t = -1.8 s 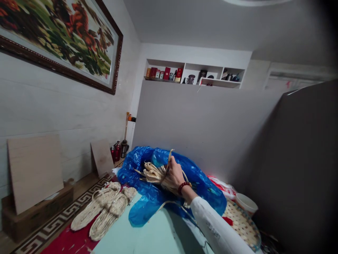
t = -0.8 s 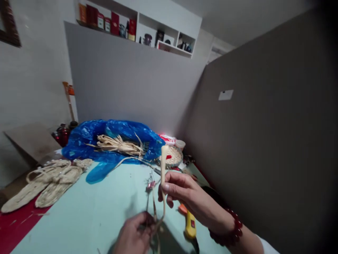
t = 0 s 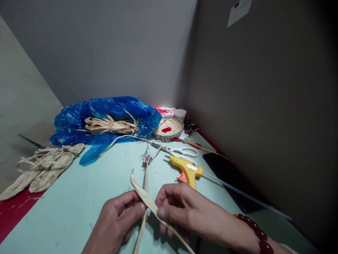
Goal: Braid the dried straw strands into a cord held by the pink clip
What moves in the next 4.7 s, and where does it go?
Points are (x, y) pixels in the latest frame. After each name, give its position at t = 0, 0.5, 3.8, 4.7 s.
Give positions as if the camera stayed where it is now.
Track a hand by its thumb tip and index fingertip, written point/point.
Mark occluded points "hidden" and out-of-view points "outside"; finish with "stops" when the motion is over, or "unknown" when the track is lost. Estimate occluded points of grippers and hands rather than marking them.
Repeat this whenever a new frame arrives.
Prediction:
wide dried straw strip: (155, 210) (152, 206) (155, 200) (154, 211)
left hand: (152, 200)/(153, 202) (153, 201)/(150, 208) unknown
right hand: (158, 214)/(160, 215) (154, 212)/(160, 215) (158, 197)/(162, 207) (157, 202)/(160, 211)

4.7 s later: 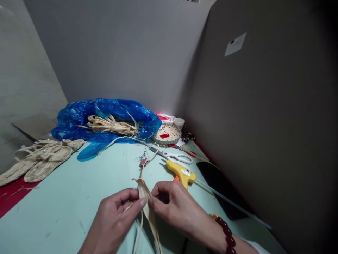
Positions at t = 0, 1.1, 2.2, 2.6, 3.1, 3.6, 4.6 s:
wide dried straw strip: (148, 208) (145, 200) (143, 208) (144, 220) (151, 217) (143, 205) (149, 196)
thin straw sliver: hidden hidden hidden (224, 144) (213, 168) stops
braided straw cord: (142, 174) (142, 175) (138, 178) (138, 185) (141, 181) (141, 183) (144, 180)
left hand: (153, 198)/(147, 201) (148, 203)/(143, 208) (145, 196)/(139, 207) (145, 196)/(139, 207) (146, 193)/(144, 203) (144, 195)/(141, 187) (147, 200)/(141, 194)

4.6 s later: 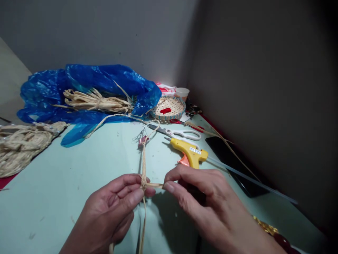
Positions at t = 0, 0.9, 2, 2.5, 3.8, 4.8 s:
wide dried straw strip: (153, 186) (153, 190) (153, 194) (154, 194) (156, 190) (152, 191)
left hand: (152, 192)/(143, 181) (153, 192)/(143, 180) (154, 190)/(150, 198) (156, 190)/(150, 192) (159, 193)/(153, 202) (155, 187)/(150, 205)
right hand: (168, 188)/(165, 197) (161, 188)/(150, 203) (168, 194)/(153, 205) (167, 194)/(158, 208) (165, 186)/(161, 196) (163, 191)/(156, 200)

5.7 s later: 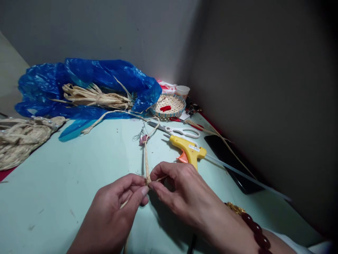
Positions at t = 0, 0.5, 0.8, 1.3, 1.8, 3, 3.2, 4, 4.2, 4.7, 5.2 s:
wide dried straw strip: (151, 183) (144, 185) (145, 182) (147, 182) (148, 182) (156, 188) (155, 189) (149, 195) (146, 196) (145, 190) (143, 189)
left hand: (152, 185)/(150, 189) (146, 180)/(144, 190) (149, 183)/(143, 185) (145, 185)/(144, 199) (150, 182)/(146, 186) (156, 185)/(144, 194) (159, 187)/(151, 188) (153, 183)/(143, 189) (149, 185)/(141, 187) (150, 187)/(146, 184) (147, 189)/(138, 180)
right hand: (155, 184)/(153, 189) (163, 194)/(156, 194) (166, 199)/(156, 191) (152, 182)/(153, 188) (154, 180)/(150, 187) (161, 191)/(157, 188) (159, 193)/(157, 196) (154, 217)/(146, 217) (157, 219)/(145, 205) (157, 186)/(148, 191) (146, 189)/(145, 197)

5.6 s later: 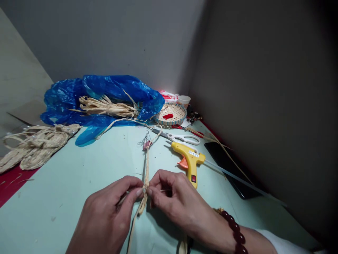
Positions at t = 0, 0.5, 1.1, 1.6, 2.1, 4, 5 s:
wide dried straw strip: (145, 196) (146, 200) (144, 199) (151, 196) (151, 205) (146, 200) (149, 212)
left hand: (144, 188)/(144, 191) (151, 210)/(151, 223) (147, 195)/(145, 198) (152, 192)/(147, 211) (152, 193)/(146, 211) (155, 215)/(146, 239) (153, 198)/(144, 210)
right hand: (150, 188)/(150, 196) (152, 191)/(150, 201) (147, 194)/(149, 197) (158, 194)/(155, 203) (162, 199)/(162, 215) (144, 203)/(143, 210) (156, 207)/(155, 206)

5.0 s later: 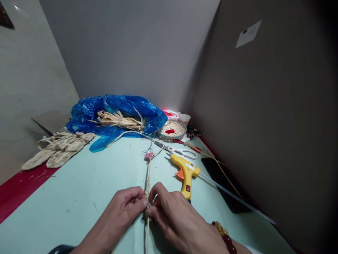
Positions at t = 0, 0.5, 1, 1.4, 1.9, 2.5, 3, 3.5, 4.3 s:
wide dried straw strip: (148, 211) (147, 200) (147, 204) (148, 202) (144, 209) (140, 212) (145, 208) (155, 219) (140, 236)
left hand: (152, 199)/(144, 209) (151, 198)/(139, 214) (150, 197)/(143, 211) (152, 201)/(143, 214) (150, 199)/(140, 213) (146, 203)/(140, 219) (140, 232)/(149, 229) (157, 201)/(149, 211) (153, 202)/(143, 217)
right hand: (154, 207)/(153, 207) (148, 220)/(145, 221) (146, 207)/(148, 199) (144, 208)/(151, 214) (145, 201)/(147, 202) (145, 205)/(147, 206) (147, 207)/(151, 207) (150, 204)/(149, 203) (157, 221)/(151, 227)

